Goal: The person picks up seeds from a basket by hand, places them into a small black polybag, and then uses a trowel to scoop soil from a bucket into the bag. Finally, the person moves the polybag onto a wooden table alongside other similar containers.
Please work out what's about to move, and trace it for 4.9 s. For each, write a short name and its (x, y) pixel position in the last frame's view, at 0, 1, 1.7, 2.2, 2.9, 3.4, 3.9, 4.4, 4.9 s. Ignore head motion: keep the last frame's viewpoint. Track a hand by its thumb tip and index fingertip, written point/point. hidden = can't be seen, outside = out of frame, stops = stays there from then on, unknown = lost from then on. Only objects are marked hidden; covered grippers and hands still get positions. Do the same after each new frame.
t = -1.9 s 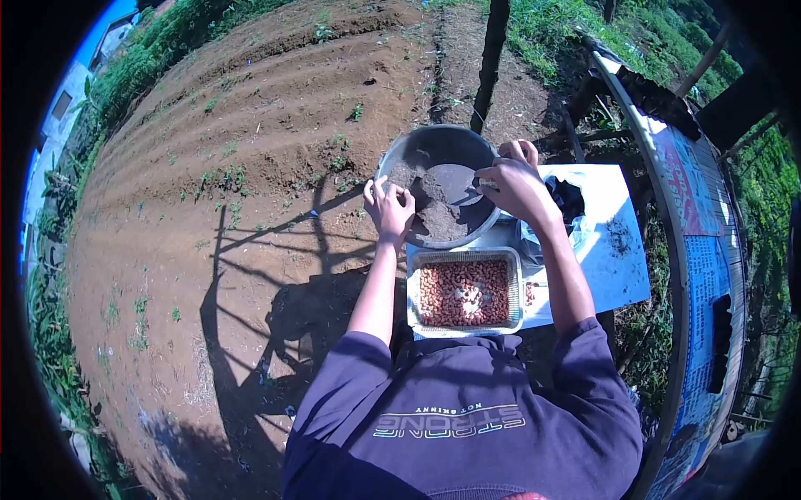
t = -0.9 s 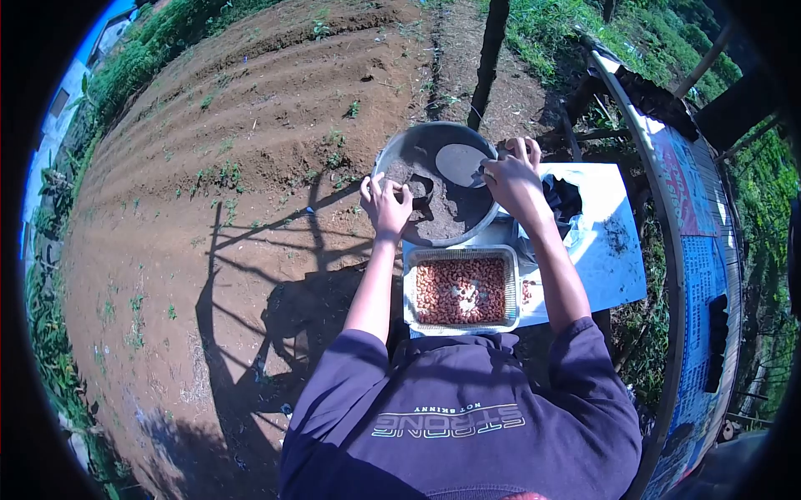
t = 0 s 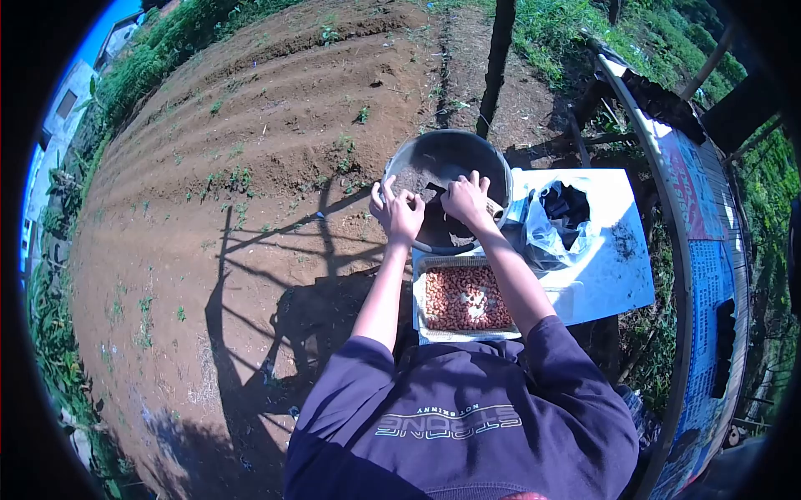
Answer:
small metal trowel with pale handle: (476, 203) (476, 202) (478, 198) (476, 194) (481, 204) (478, 204) (481, 201) (486, 189) (465, 207)
right hand: (447, 197)/(453, 194) (438, 200)/(444, 195) (484, 204)/(486, 193) (482, 208)/(487, 189) (497, 213)/(495, 190) (495, 211)/(491, 187) (497, 210)/(494, 185) (494, 204)/(499, 182) (458, 208)/(471, 196)

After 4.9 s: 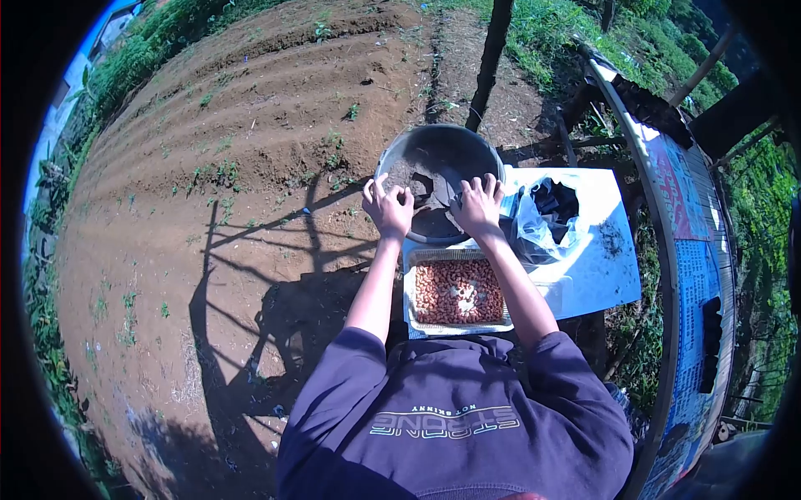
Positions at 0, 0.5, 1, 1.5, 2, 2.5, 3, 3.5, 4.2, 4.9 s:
small black polybag: (421, 189) (419, 190) (429, 194) (440, 239) (461, 298) (531, 307) (605, 282) (603, 270) (601, 258) (594, 258)
left hand: (408, 192)/(403, 194) (406, 193)/(399, 195) (412, 194)/(406, 196) (418, 243)/(413, 245) (443, 299)/(437, 301) (518, 305)/(511, 306) (591, 283)/(589, 282) (594, 270)/(590, 270) (594, 260)/(586, 256) (587, 267)/(581, 257)
right hand: (451, 200)/(465, 189) (431, 188)/(437, 188) (441, 192)/(448, 187) (457, 241)/(463, 235) (479, 303)/(485, 297) (544, 311)/(547, 307) (616, 282)/(617, 281) (613, 270)/(612, 271) (610, 263)/(609, 258) (605, 271)/(601, 252)

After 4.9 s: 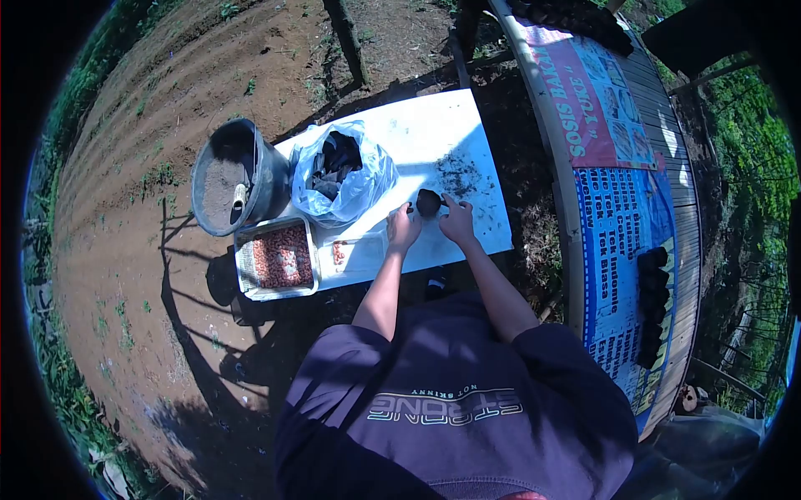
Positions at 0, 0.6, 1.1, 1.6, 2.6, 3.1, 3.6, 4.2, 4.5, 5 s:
left hand: (416, 216)/(411, 204) (422, 215)/(412, 198) (409, 234)/(405, 226) (370, 244)/(367, 237) (266, 277)/(264, 271) (266, 273)/(267, 268) (278, 270)/(275, 260) stops
right hand: (445, 218)/(441, 195) (448, 216)/(446, 192) (439, 223)/(443, 214) (390, 243)/(393, 236) (294, 278)/(292, 269) (294, 277)/(291, 265) (290, 270)/(286, 258) (287, 267)/(283, 259) (288, 273)/(280, 262) (288, 262)/(288, 256)

